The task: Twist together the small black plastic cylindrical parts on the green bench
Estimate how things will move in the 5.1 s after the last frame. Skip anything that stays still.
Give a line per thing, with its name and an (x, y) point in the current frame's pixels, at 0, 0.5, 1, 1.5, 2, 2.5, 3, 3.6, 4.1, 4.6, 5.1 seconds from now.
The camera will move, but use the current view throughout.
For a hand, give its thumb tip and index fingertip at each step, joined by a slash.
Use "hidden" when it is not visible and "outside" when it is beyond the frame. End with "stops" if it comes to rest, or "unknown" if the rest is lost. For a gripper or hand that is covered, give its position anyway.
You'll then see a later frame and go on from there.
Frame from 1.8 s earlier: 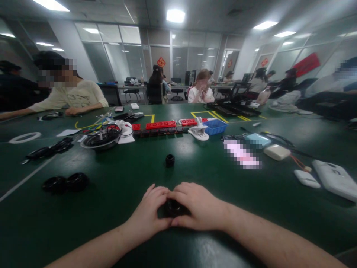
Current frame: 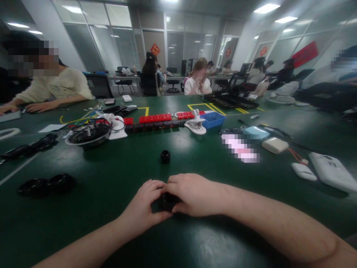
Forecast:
black plastic threaded cylinder assembly: (168, 201) (167, 205) (164, 205) (167, 200) (161, 207) (167, 204) (170, 204) (167, 204) (165, 203) (169, 202) (167, 200)
right hand: (174, 212)/(166, 195) (173, 218)/(163, 196) (166, 242)/(154, 201) (167, 228)/(157, 218) (164, 219)/(161, 203) (171, 213)/(167, 195) (178, 213)/(168, 194) (175, 211)/(157, 201) (166, 213)/(167, 194) (173, 228)/(184, 204) (170, 234)/(171, 220)

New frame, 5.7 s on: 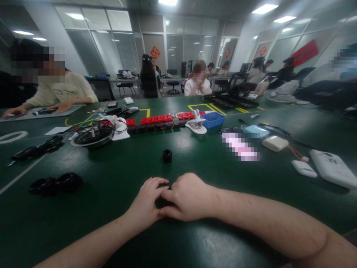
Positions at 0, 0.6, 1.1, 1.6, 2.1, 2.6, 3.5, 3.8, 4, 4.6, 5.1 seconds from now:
black plastic threaded cylinder assembly: (164, 199) (169, 196) (172, 197) (171, 198) (172, 200) (172, 200) (173, 199) (172, 200) (173, 200) (171, 199) (166, 204)
left hand: (170, 208)/(173, 192) (174, 207)/(175, 194) (173, 208)/(173, 193) (173, 209)/(169, 199) (174, 212)/(168, 204) (174, 212)/(169, 203) (174, 212)/(173, 199) (173, 211)/(173, 199) (173, 212)/(172, 199) (171, 210)/(171, 201) (174, 209)/(167, 205)
right hand: (161, 212)/(169, 199) (163, 210)/(173, 189) (170, 207)/(177, 191) (171, 209)/(175, 194) (171, 215)/(174, 196) (176, 208)/(172, 196) (172, 208)/(178, 194) (173, 212)/(191, 202) (175, 224)/(191, 213) (171, 229)/(175, 222) (175, 211)/(169, 199)

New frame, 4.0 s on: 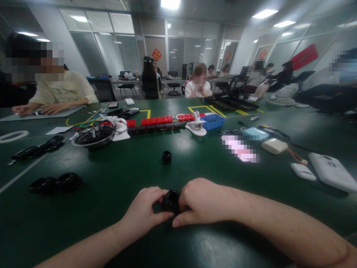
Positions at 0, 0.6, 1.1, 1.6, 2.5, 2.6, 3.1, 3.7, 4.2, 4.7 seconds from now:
black plastic threaded cylinder assembly: (171, 202) (170, 200) (164, 205) (164, 201) (164, 203) (164, 204) (164, 205) (166, 204) (165, 203) (168, 199)
left hand: (172, 213)/(171, 200) (170, 211)/(170, 203) (172, 211)/(165, 206) (169, 209)/(164, 206) (172, 211)/(168, 205) (172, 211)/(170, 202) (170, 211)/(169, 203) stops
right hand: (173, 225)/(190, 214) (170, 230)/(174, 223) (173, 212)/(167, 200) (165, 213)/(170, 195) (169, 214)/(169, 198) (172, 217)/(161, 199) (169, 219)/(164, 198) (163, 219)/(166, 196) (162, 238)/(170, 216) (166, 223)/(179, 210)

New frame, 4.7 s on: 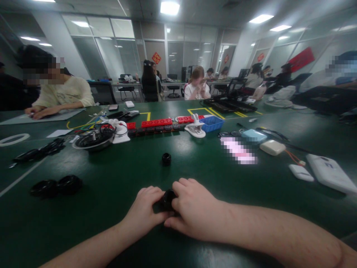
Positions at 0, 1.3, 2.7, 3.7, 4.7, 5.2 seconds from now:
black plastic threaded cylinder assembly: (167, 201) (166, 203) (164, 205) (163, 206) (161, 200) (158, 199)
left hand: (171, 211)/(167, 206) (171, 210)/(164, 210) (168, 213)/(167, 207) (171, 214)/(162, 207) (164, 209)/(157, 204) (166, 214)/(162, 203)
right hand: (165, 225)/(178, 212) (158, 218)/(173, 197) (164, 214)/(165, 199) (164, 221)/(165, 202) (167, 204)/(159, 198) (160, 209)/(159, 210)

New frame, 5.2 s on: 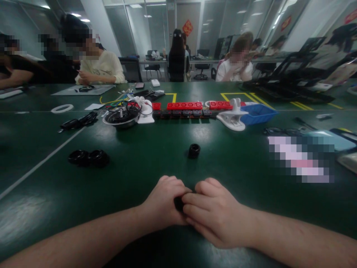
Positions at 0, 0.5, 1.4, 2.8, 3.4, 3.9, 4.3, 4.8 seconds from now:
black plastic threaded cylinder assembly: (184, 201) (189, 202) (191, 200) (189, 202) (188, 201) (186, 201) stops
left hand: (191, 219)/(187, 204) (188, 215)/(186, 204) (195, 215)/(187, 203) (194, 216)/(186, 203) (193, 212)/(182, 203) (190, 209)/(180, 202) (188, 209)/(182, 204) (183, 204)/(188, 203)
right hand: (190, 221)/(187, 218) (195, 242)/(201, 240) (201, 200)/(209, 208) (188, 216)/(190, 196) (192, 212)/(192, 197) (194, 211)/(190, 200) (193, 215)/(188, 202) (190, 234)/(188, 225)

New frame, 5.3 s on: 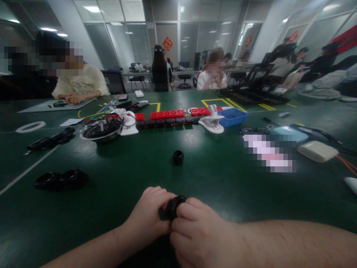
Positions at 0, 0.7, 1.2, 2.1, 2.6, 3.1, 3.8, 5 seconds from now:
black plastic threaded cylinder assembly: (173, 208) (175, 207) (175, 209) (176, 211) (173, 212) (174, 211) (167, 215) (173, 206)
left hand: (171, 216)/(175, 210) (176, 219)/(172, 211) (180, 222)/(170, 214) (183, 224)/(169, 215) (180, 224)/(167, 215) (177, 223)/(166, 215) (178, 224)/(169, 217) (178, 218)/(171, 213)
right hand: (173, 252)/(182, 246) (186, 212)/(193, 217) (178, 220)/(189, 206) (166, 251)/(178, 206) (172, 227)/(170, 203) (172, 229)/(174, 206) (177, 237)/(177, 224) (180, 214)/(188, 205)

